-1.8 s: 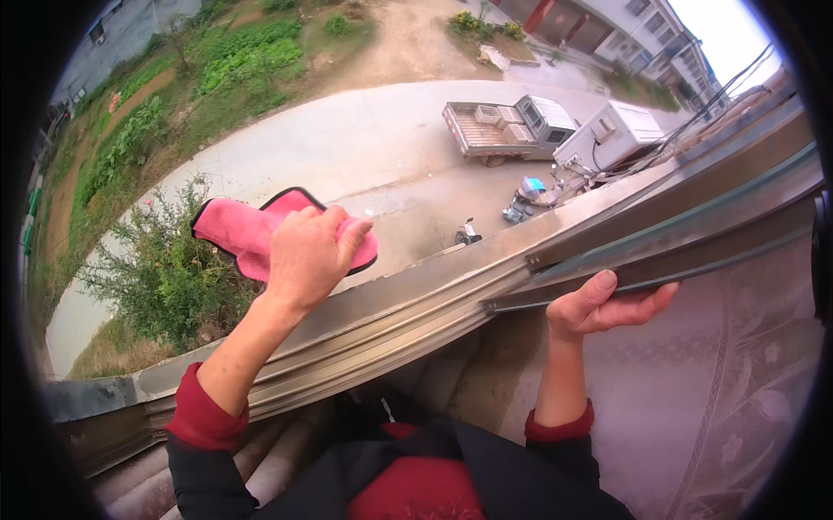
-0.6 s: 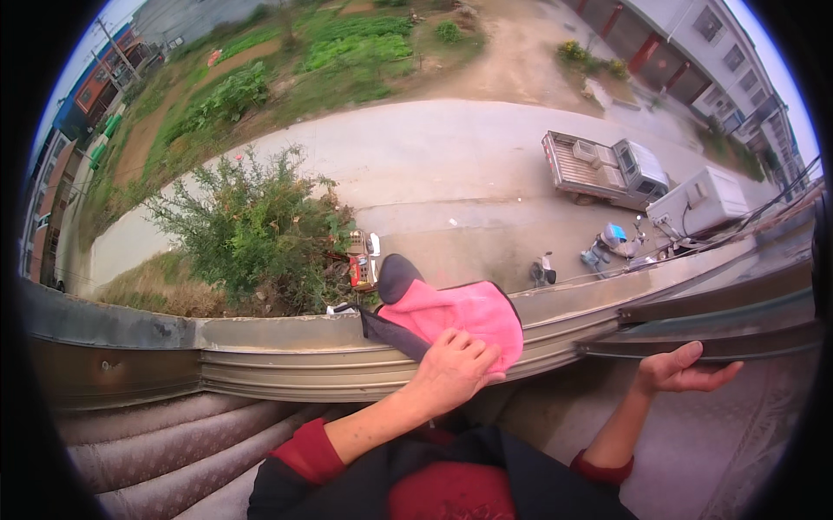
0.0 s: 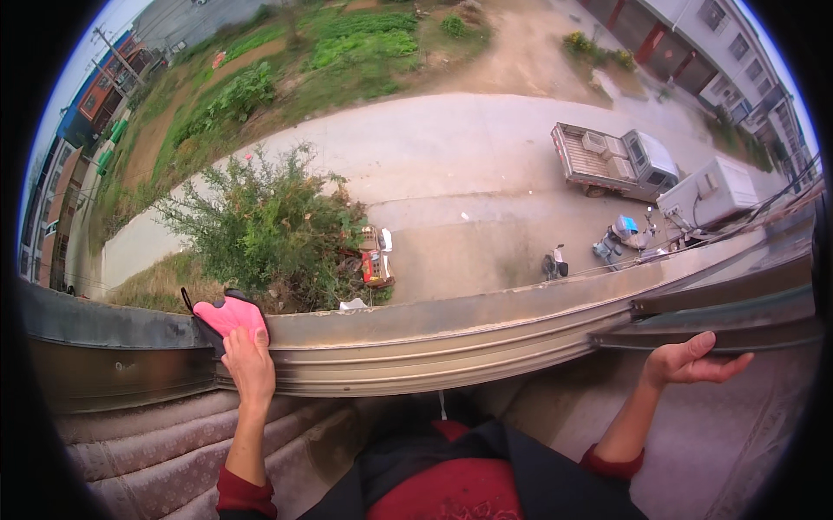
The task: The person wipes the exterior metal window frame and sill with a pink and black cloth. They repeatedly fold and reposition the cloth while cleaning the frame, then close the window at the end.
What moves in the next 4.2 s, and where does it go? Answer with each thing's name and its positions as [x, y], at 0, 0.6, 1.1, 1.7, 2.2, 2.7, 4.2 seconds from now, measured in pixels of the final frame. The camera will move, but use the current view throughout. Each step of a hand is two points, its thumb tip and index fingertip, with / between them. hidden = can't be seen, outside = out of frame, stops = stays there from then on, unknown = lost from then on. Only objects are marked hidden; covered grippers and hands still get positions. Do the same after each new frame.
pink and black cloth: [230, 318] [536, 303] [462, 327] [302, 304] [381, 362] [393, 500] hidden
sliding glass window sash: [716, 328] [742, 328] [725, 328] [739, 323] [794, 306] [733, 299] [251, 245]
left hand: [265, 327]/[254, 333] [533, 370]/[523, 357] [464, 364]/[469, 347] [338, 287]/[343, 310] [352, 410]/[349, 420] [388, 488]/[387, 495] [266, 388]/[235, 377]
right hand: [712, 335]/[750, 354] [701, 333]/[747, 356] [706, 336]/[747, 353] [692, 359]/[728, 346] [710, 346]/[699, 324] [696, 350]/[687, 325] [217, 427]/[166, 398]

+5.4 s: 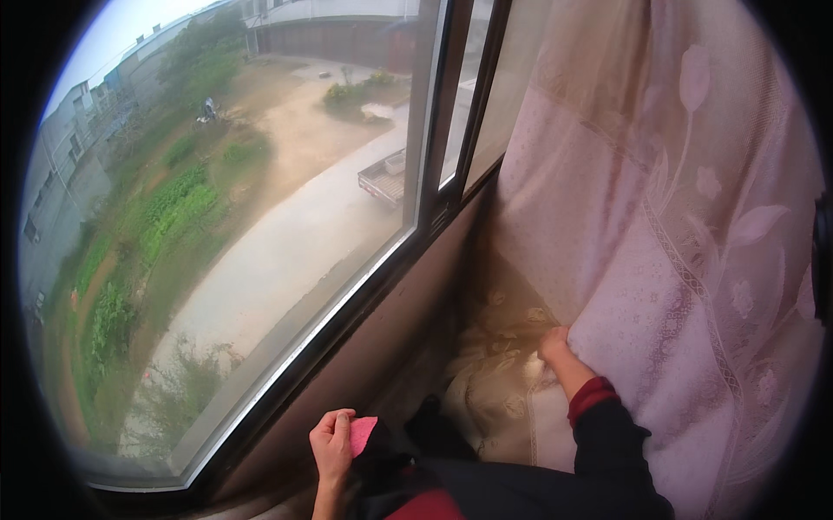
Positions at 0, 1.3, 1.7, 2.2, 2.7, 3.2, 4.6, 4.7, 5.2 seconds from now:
pink and black cloth: [362, 434] [542, 247] [521, 218] [558, 175] [553, 156] [553, 135] hidden hidden [556, 125]
sliding glass window sash: hidden [549, 65] [549, 65] [549, 65] [549, 65] [549, 65] [536, 40] stops
pink lace curtain with gold backing: [651, 247] [698, 362] [682, 361] hidden hidden hidden hidden hidden hidden
pink lace curtain with gold backing: hidden [560, 96] [560, 96] [560, 96] [597, 83] [612, 78] [592, 54] stops
left hand: [342, 412]/[353, 414] [538, 228]/[541, 239] [519, 200]/[522, 213] [552, 163]/[552, 173] [549, 145]/[551, 153] [546, 127]/[548, 133] [546, 123]/[547, 117] stops
right hand: [544, 352]/[547, 345] [661, 306]/[672, 311] [644, 298]/[646, 298] [549, 125]/[541, 129] [603, 113]/[604, 118] [574, 94]/[579, 92] [555, 83]/[558, 77] stops

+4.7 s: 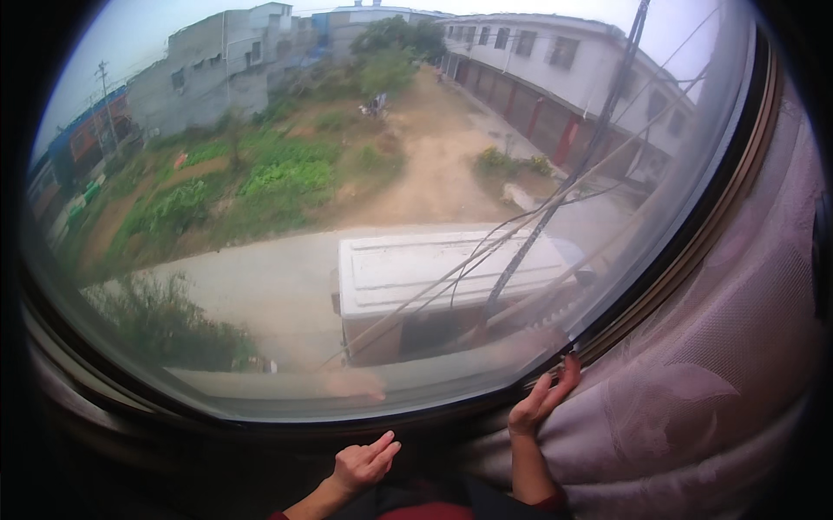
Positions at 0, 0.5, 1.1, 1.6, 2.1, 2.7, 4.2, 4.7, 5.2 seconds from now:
pink and black cloth: hidden [389, 469] [369, 475] [364, 479] [358, 482] [489, 427] [418, 379] [273, 352] [224, 351]
sliding glass window sash: [391, 221] [365, 233] [229, 239] [95, 300] [84, 351] stops
left hand: [387, 451]/[397, 445] [385, 460]/[393, 455] [358, 469]/[363, 465] [352, 480]/[347, 466] [361, 461]/[367, 453] [490, 425]/[499, 400] [310, 421]/[307, 407] [302, 420]/[293, 414] [303, 428]/[296, 420]
right hand: [542, 378]/[574, 353] [566, 363]/[571, 342] [385, 422]/[432, 374] [257, 452]/[257, 392] [440, 348]/[431, 341] [456, 421]/[444, 406] [422, 403]/[407, 392] [283, 382]/[264, 370] [222, 381]/[207, 368]

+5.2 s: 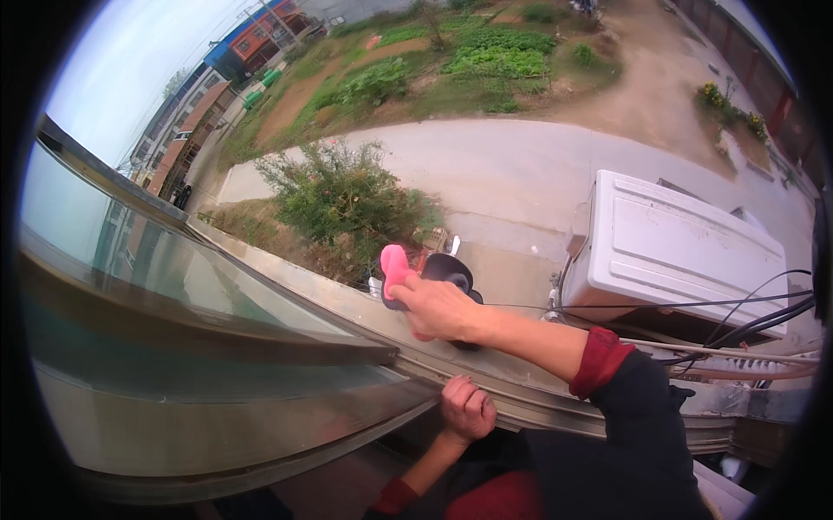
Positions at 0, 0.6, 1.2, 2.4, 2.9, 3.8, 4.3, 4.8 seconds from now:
pink and black cloth: [423, 279] [322, 257] [477, 323] [453, 331] [530, 357] [607, 378] [747, 405] [675, 413]
left hand: [488, 395]/[485, 389] [487, 403]/[484, 393] [488, 392]/[489, 385] [458, 432]/[456, 429] [474, 426]/[478, 425] [519, 399]/[527, 400] [524, 404]/[532, 404] [539, 413]/[548, 410]
right hand: [410, 315]/[394, 296] [315, 284]/[306, 276] [475, 314]/[476, 303] [406, 345]/[408, 338] [500, 402]/[511, 375] [590, 398]/[595, 381] [756, 431]/[765, 428] [647, 446]/[657, 435]

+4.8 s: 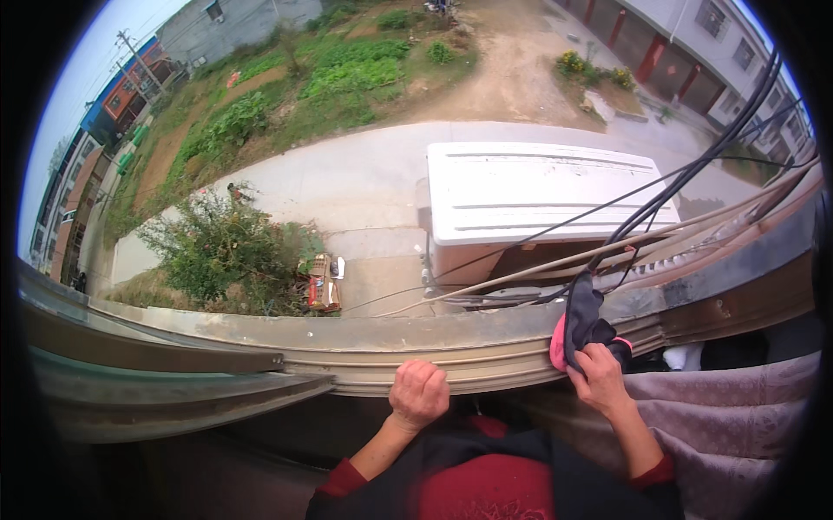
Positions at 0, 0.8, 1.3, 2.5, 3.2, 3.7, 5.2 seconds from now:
pink and black cloth: [582, 331] [351, 342] [343, 337] [256, 318] [296, 322] [334, 327] [509, 313]
left hand: [438, 376]/[442, 369] [384, 415]/[368, 402] [388, 378]/[357, 357] [385, 370]/[359, 354] [385, 370]/[361, 357] [386, 410]/[370, 399] [480, 325]/[486, 305]
right hand: [570, 371]/[574, 358] [362, 376]/[351, 367] [352, 364]/[333, 364] [232, 340]/[222, 339] [320, 368]/[312, 364] [403, 374]/[395, 371] [551, 320]/[539, 309]

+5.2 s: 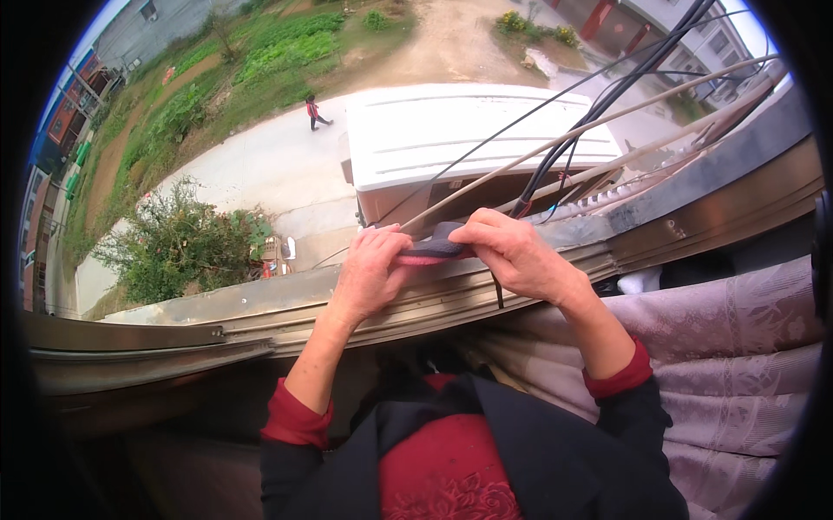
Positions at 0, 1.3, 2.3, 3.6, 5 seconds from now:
pink and black cloth: [432, 247] [395, 277] [343, 285] [344, 233] [294, 290]
left hand: [407, 266]/[410, 243] [387, 317]/[379, 300] [332, 332]/[325, 319] [322, 256]/[315, 242] [382, 329]/[369, 314]
right hand: [477, 248]/[460, 237] [444, 322]/[444, 285] [403, 316]/[399, 312] [379, 223]/[373, 215] [288, 350]/[268, 339]

